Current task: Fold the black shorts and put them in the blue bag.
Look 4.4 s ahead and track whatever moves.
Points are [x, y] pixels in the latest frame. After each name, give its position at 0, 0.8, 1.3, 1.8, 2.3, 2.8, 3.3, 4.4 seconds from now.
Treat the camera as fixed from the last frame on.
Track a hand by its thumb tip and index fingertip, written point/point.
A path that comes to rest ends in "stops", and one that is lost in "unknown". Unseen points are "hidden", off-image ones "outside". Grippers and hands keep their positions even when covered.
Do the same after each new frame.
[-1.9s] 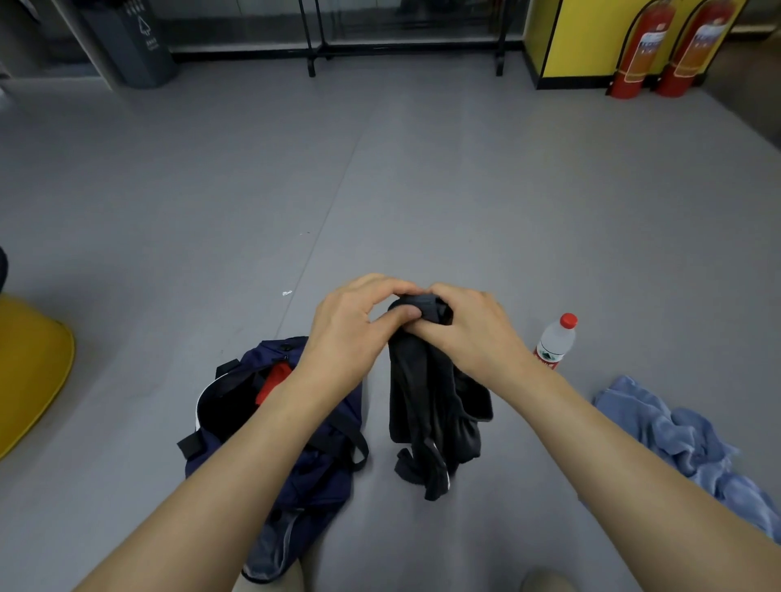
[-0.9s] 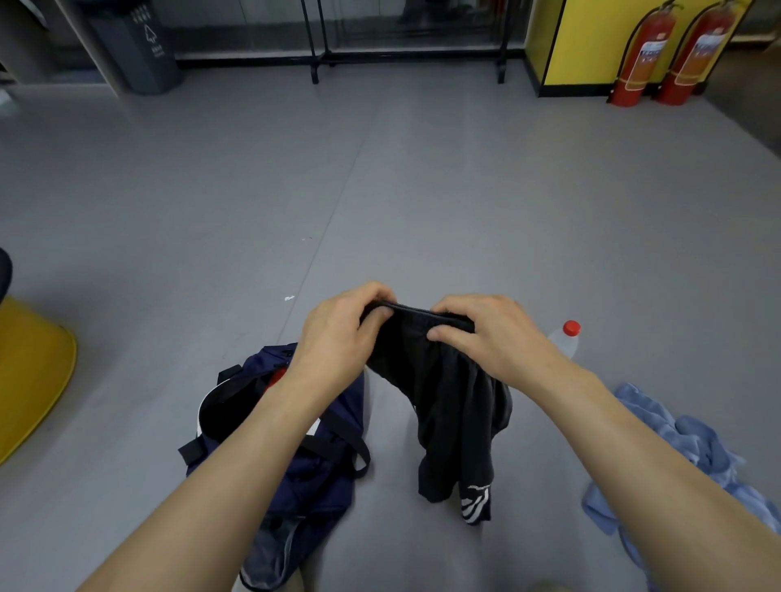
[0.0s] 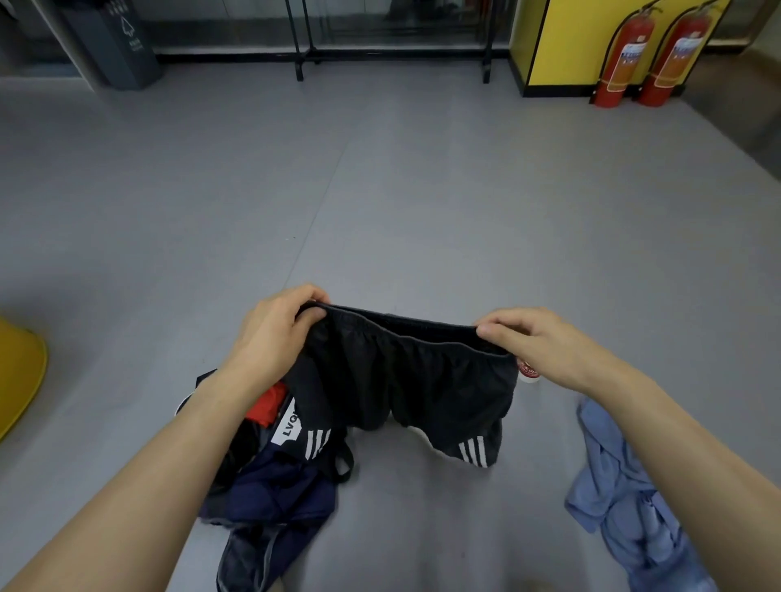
black shorts with white stripes: [403, 378] [393, 371] [413, 373] [442, 275] [435, 393] [434, 410] [421, 431] [406, 415]
left hand: [318, 311]/[328, 308] [302, 300]/[311, 298] [333, 318]/[330, 319] [369, 244]/[375, 239] [371, 487]/[386, 469] [424, 456]/[420, 450] [417, 485]/[397, 461] [406, 473]/[404, 452]
right hand: [475, 326]/[475, 342] [457, 331]/[456, 313] [495, 304]/[503, 316] [545, 252]/[538, 248] [507, 474]/[500, 468] [497, 468]/[496, 456] [473, 421]/[481, 398] [429, 349]/[437, 338]

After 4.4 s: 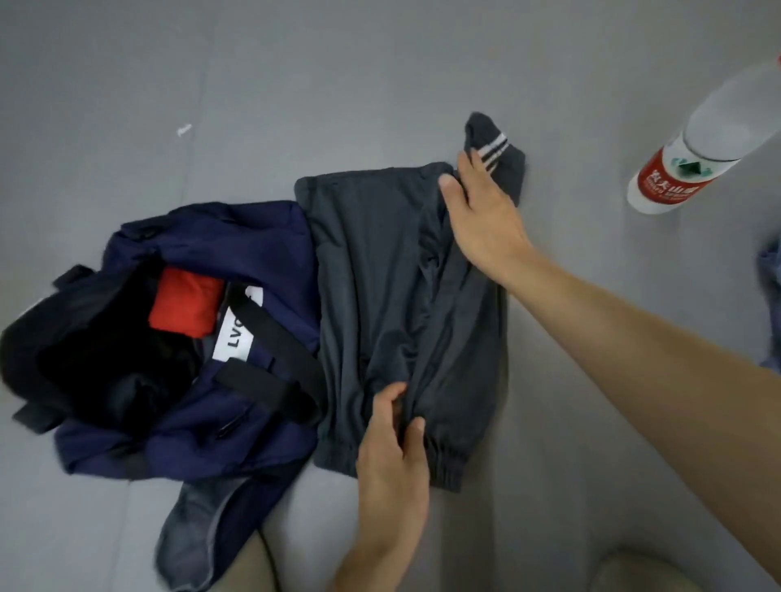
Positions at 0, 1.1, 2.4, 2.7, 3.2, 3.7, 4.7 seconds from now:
black shorts with white stripes: [409, 311] [468, 253] [459, 278] [459, 233] [467, 213] [458, 232] [455, 229]
left hand: [416, 410]/[408, 377] [489, 343]/[477, 299] [472, 436]/[464, 366] [465, 373]/[459, 313] [464, 328]/[457, 312] [472, 322]/[446, 311] [461, 322]/[463, 294]
right hand: [445, 175]/[463, 150] [520, 362]/[522, 302] [510, 450]/[490, 396] [499, 380]/[493, 344] [490, 349]/[506, 331] [526, 339]/[496, 305] [497, 356]/[485, 313]

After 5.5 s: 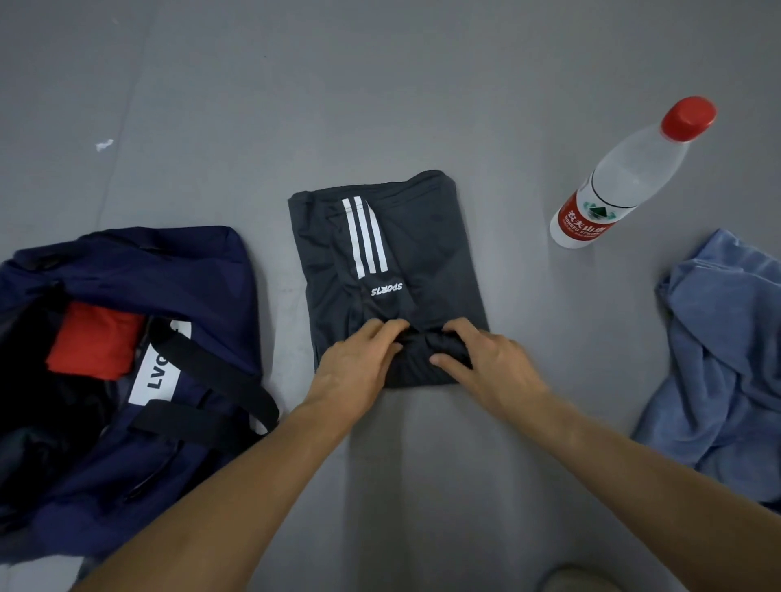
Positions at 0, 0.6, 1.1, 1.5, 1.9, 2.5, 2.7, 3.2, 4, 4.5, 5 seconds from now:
black shorts with white stripes: [390, 281] [387, 277] [390, 299] [392, 302] [391, 299] [390, 305] [391, 302] [389, 309] [407, 335] [399, 312] [75, 224]
left hand: [399, 343]/[404, 324] [406, 384]/[390, 319] [394, 348]/[384, 350] [376, 354]/[389, 336] [384, 371]/[380, 323] [385, 333]/[366, 311] [378, 322]/[373, 305] [380, 344]/[367, 312] [405, 365]/[389, 304] [372, 341]/[374, 297] [32, 236]/[5, 169]
right hand: [435, 357]/[446, 332] [428, 377]/[428, 320] [432, 342]/[441, 322] [422, 385]/[421, 338] [437, 379]/[424, 323] [439, 335]/[442, 291] [439, 353]/[422, 309] [429, 331]/[425, 302] [432, 368]/[432, 310] [444, 347]/[429, 301] [103, 218]/[115, 168]

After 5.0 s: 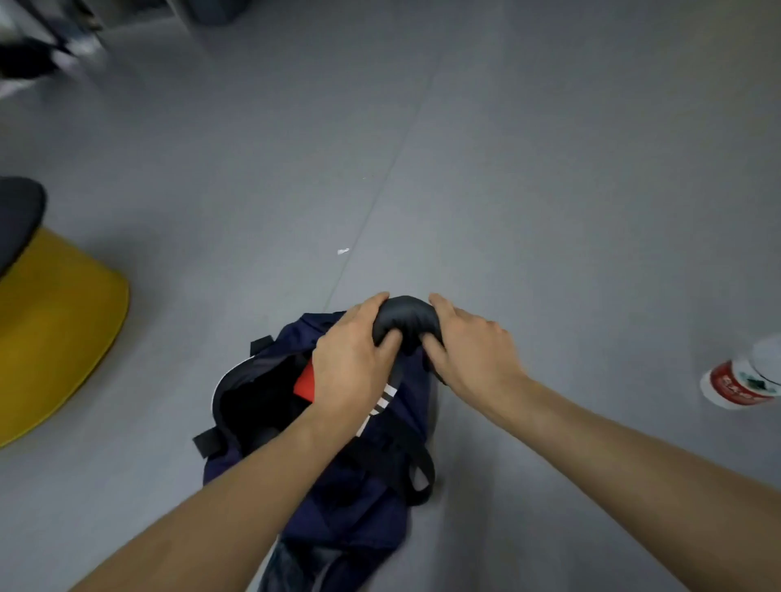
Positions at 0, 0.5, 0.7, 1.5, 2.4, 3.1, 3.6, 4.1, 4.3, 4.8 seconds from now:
black shorts with white stripes: [406, 323] [312, 395] [310, 412] [288, 430] [277, 440] [254, 407] [273, 450] [281, 441] [292, 438] [292, 441]
navy blue duffel bag: [323, 446] [323, 446] [323, 446] [323, 446] [325, 437] [325, 430] [326, 432] [318, 435] [318, 435] [347, 435]
left hand: [389, 326]/[385, 291] [315, 396]/[290, 356] [300, 427]/[288, 382] [310, 424]/[287, 402] [253, 449]/[251, 430] [229, 461]/[230, 435] [244, 481]/[245, 441] [261, 466]/[265, 435] [295, 483]/[301, 428] [281, 469]/[296, 412]
right hand: [426, 325]/[430, 298] [294, 393]/[336, 368] [291, 397]/[334, 365] [293, 421]/[299, 411] [291, 443]/[295, 392] [276, 394]/[272, 362] [292, 459]/[298, 409] [294, 452]/[320, 401] [304, 459]/[319, 414] [331, 466]/[327, 445]

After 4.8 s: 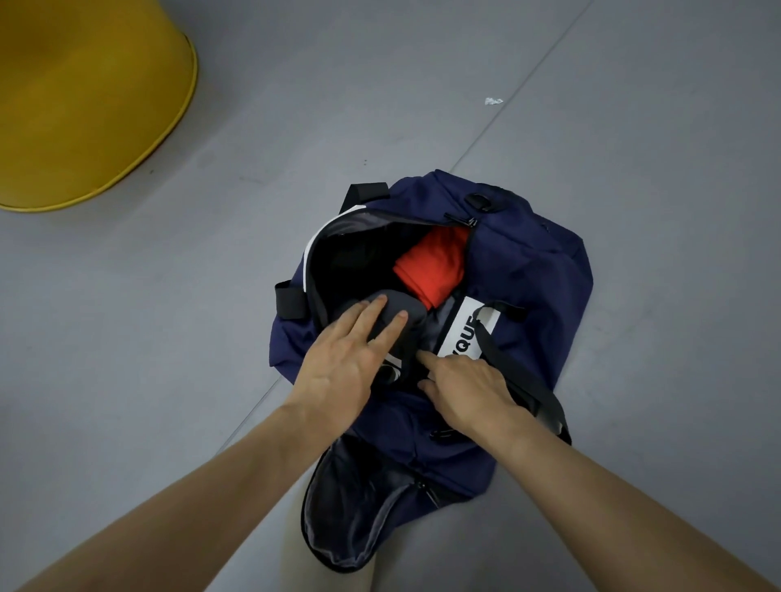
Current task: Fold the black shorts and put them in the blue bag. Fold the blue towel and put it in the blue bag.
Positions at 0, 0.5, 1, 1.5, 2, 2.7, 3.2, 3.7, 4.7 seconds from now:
black shorts with white stripes: [393, 336] [393, 331] [410, 336] [392, 334] stops
navy blue duffel bag: [430, 339] [429, 338] [436, 344] [433, 356] [436, 341] stops
left hand: [363, 358]/[401, 300] [375, 361]/[421, 306] [420, 372]/[439, 324] [525, 378]/[505, 334] outside outside unknown
right hand: [420, 376]/[417, 348] [433, 374]/[442, 376] [482, 408]/[514, 347] [541, 438]/[581, 350] outside outside unknown

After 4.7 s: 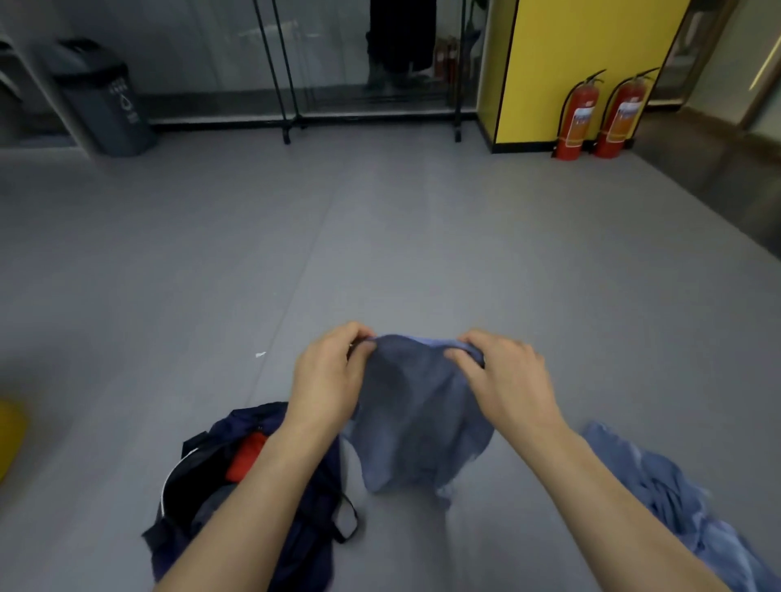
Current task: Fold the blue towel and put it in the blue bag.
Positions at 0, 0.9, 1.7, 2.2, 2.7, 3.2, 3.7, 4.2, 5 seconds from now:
blue towel: [415, 415] [426, 410] [433, 357] [427, 459] [429, 472] [429, 472] [429, 472] [427, 459] [430, 500]
left hand: [367, 340]/[373, 345] [323, 330]/[326, 337] [329, 360]/[335, 361] [355, 580]/[361, 578] [404, 466]/[403, 450] [422, 480]/[416, 453] [393, 384]/[390, 369] [389, 370]/[390, 370] [378, 451]/[390, 455]
right hand: [455, 346]/[467, 362] [500, 321]/[494, 330] [525, 376]/[513, 367] [493, 566]/[493, 577] [445, 470]/[446, 454] [450, 487]/[454, 464] [454, 388]/[457, 372] [453, 380]/[452, 367] [497, 457]/[499, 457]

